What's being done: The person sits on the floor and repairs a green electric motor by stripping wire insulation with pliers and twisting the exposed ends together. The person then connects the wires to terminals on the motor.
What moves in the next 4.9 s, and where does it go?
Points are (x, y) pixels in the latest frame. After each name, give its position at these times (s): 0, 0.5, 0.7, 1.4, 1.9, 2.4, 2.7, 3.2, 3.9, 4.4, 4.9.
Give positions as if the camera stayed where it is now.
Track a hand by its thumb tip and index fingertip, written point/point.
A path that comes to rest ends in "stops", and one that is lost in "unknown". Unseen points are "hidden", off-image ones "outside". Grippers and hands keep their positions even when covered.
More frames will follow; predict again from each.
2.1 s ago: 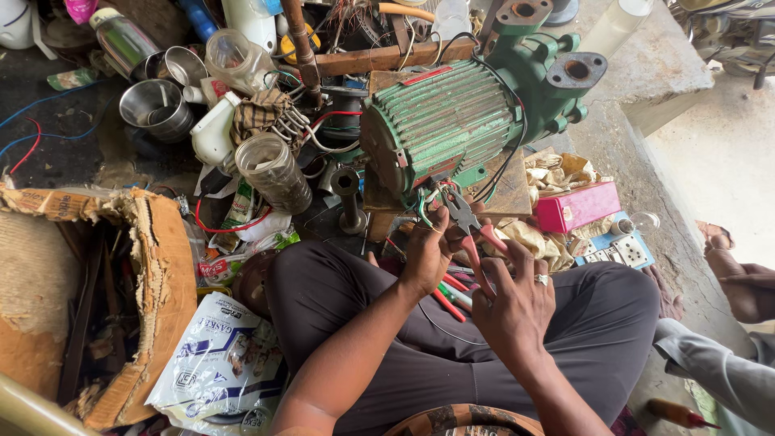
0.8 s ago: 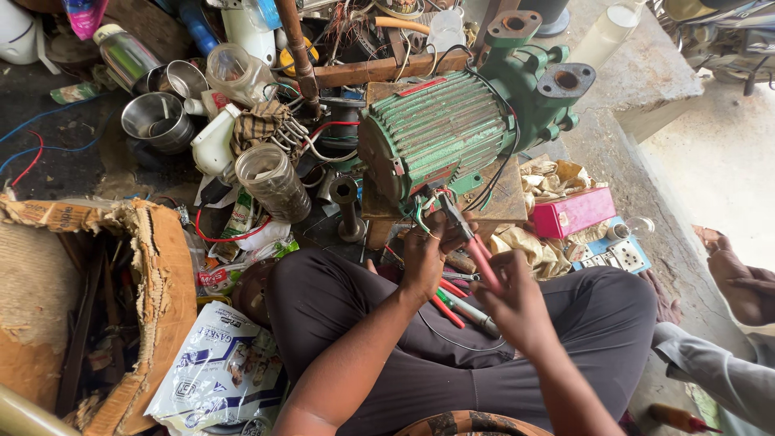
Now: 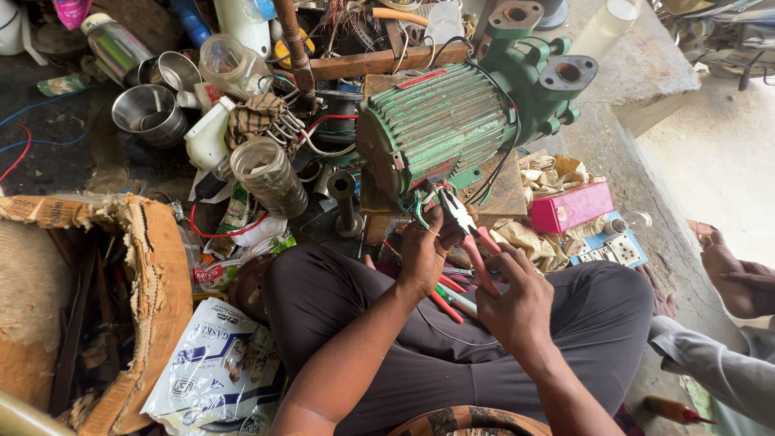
pliers with pinkish-red handles: (472, 239) (473, 244) (490, 272) (479, 305) (474, 308) (482, 309) (485, 308) (479, 301) (469, 296) stops
green and white motor wires with bare copper ends: (421, 208) (422, 210) (421, 211) (417, 210) (408, 210) (436, 210) (434, 215) (425, 220) (419, 221) (397, 220) (418, 216)
left hand: (435, 209)/(454, 204) (432, 212)/(452, 208) (440, 218)/(455, 220) (454, 228)/(442, 197) (464, 232)/(429, 193) (500, 256)/(511, 243) (516, 278)/(524, 268) (425, 246)/(415, 236) (437, 267)/(440, 264) (318, 275)/(326, 273) (430, 256)/(412, 227)
right hand: (481, 284)/(487, 266) (489, 300)/(487, 258) (510, 328)/(501, 295) (496, 327)/(488, 321) (493, 328)/(491, 326) (496, 330)/(492, 326) (498, 325)/(500, 322) (502, 321)/(499, 307) (489, 329)/(480, 313) (492, 323)/(483, 308) (485, 319)/(484, 308)

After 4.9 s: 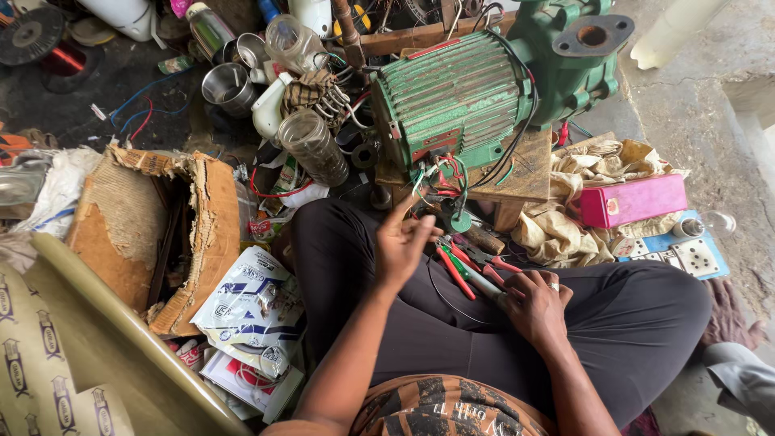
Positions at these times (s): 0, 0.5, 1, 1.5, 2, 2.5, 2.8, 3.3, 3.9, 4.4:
pliers with pinkish-red handles: (493, 268) (494, 267) (495, 265) (497, 264) (495, 258) (520, 276) (499, 270) (454, 229) (456, 223) (456, 220)
green and white motor wires with bare copper ends: (421, 179) (424, 178) (419, 172) (405, 151) (410, 165) stops
left hand: (429, 218)/(417, 190) (439, 183)/(433, 178) (430, 170)/(403, 164) (429, 154)/(396, 130) (428, 165)/(380, 134) (437, 178)/(424, 171) (427, 169)/(422, 162) (418, 179)/(426, 164) (417, 175)/(423, 165) (424, 175)/(424, 167)
right hand: (505, 296)/(506, 285) (503, 293)/(505, 288) (502, 295)/(506, 289) (501, 293)/(506, 287) (488, 267)/(501, 262) (523, 301)/(535, 294) (500, 298)/(490, 293) (467, 264)/(446, 236) (466, 259)/(460, 248) (471, 257)/(453, 242)

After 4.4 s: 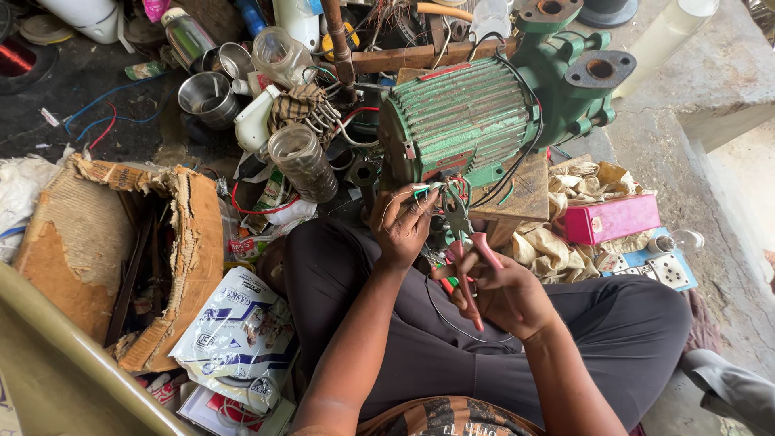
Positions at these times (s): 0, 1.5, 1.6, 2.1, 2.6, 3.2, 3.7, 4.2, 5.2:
pliers with pinkish-red handles: (469, 245) (546, 200) stops
left hand: (431, 197)/(435, 189) (440, 197)/(433, 192) (442, 199)/(435, 195) (435, 200)/(439, 208) (435, 197)/(437, 206) (436, 198)/(437, 204) (435, 199)/(437, 204) (440, 205)/(437, 209) (435, 200)/(433, 200)
right hand: (483, 282)/(463, 266) (469, 217)/(474, 204) (452, 208)/(457, 197) (443, 199)/(449, 190) (443, 196)/(448, 194) (444, 197)/(449, 193) (445, 196)/(450, 191) (452, 198)/(457, 188) (443, 199)/(452, 189)

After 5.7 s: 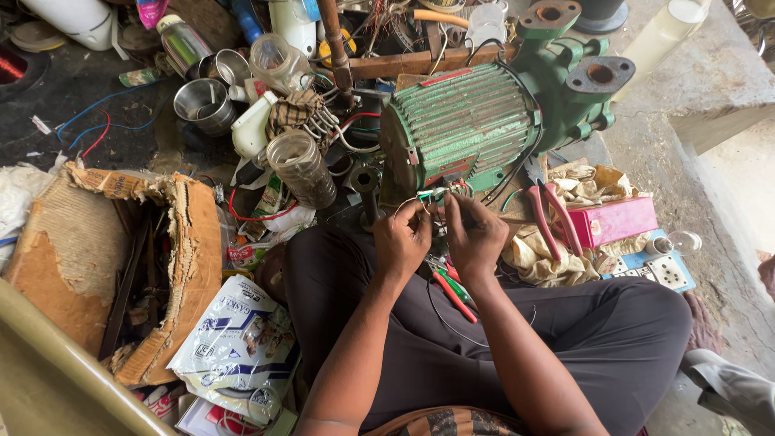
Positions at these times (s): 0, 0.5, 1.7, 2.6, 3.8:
left hand: (427, 207)/(430, 206) (435, 206)/(432, 211) (434, 208)/(434, 211) (435, 208)/(435, 212) (446, 210)/(443, 208)
right hand: (448, 198)/(453, 193) (448, 201)/(454, 197) (449, 200)/(455, 199) (447, 209)/(450, 196) (459, 218)/(463, 208)

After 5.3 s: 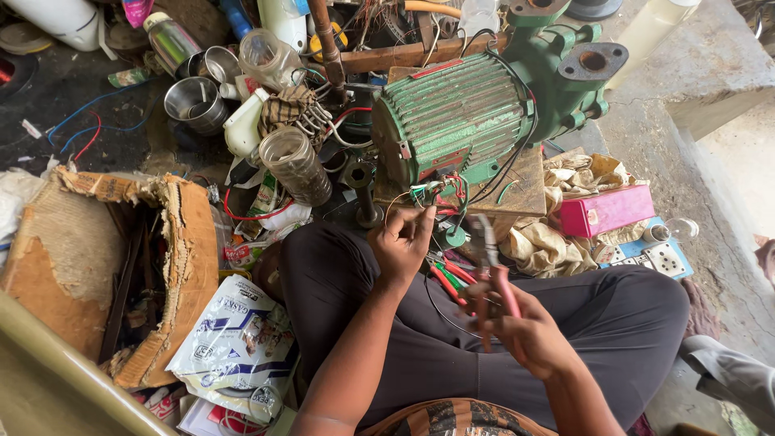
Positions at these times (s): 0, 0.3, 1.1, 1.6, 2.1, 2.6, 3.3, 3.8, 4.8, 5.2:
pliers with pinkish-red handles: (492, 276) (467, 252) (464, 241) (468, 247) (506, 257) (465, 249) (461, 252) (466, 251) (471, 232) (465, 259)
left hand: (433, 209)/(423, 218) (437, 218)/(437, 210) (445, 227)/(452, 223) (431, 220)/(432, 211) (440, 219)/(427, 186) (430, 216)/(409, 198) (431, 221)/(411, 192) (432, 222)/(408, 185) (425, 223)/(407, 194) (428, 223)/(412, 194)
right hand: (494, 329)/(474, 289) (488, 303)/(458, 266) (461, 281)/(461, 245) (479, 283)/(458, 257) (499, 298)/(492, 258) (484, 284)/(454, 254) (485, 290)/(454, 257) (486, 287)/(458, 257) (479, 272)/(480, 234) (477, 285)/(455, 258)

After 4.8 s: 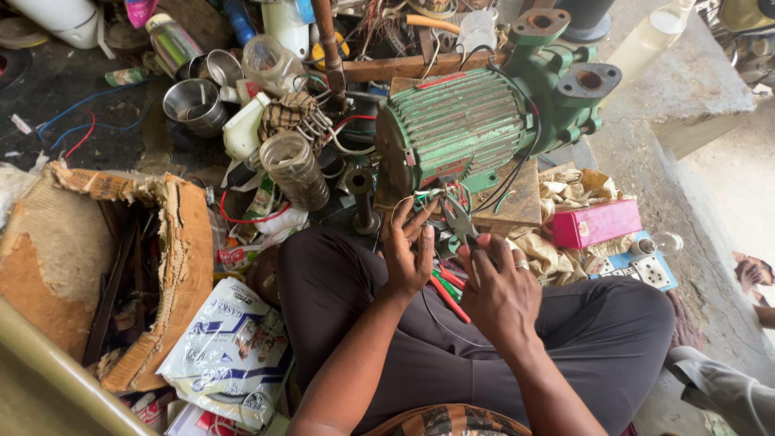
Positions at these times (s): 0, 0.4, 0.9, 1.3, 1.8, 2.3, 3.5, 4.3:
pliers with pinkish-red handles: (470, 240) (465, 266) (474, 260) (469, 259) (468, 257) (468, 244) (465, 259) (541, 252)
left hand: (427, 229)/(410, 200) (429, 229)/(414, 201) (433, 229)/(410, 196) (434, 232)/(410, 197) (432, 230)/(410, 200) (430, 230)/(414, 199) (427, 224)/(401, 196) (441, 211)/(445, 211)
right hand: (478, 280)/(479, 241) (477, 292)/(454, 265) (490, 293)/(466, 266) (498, 287)/(464, 262) (493, 287)/(463, 264) (460, 291)/(464, 260) (479, 289)/(460, 266) (522, 281)/(531, 256)

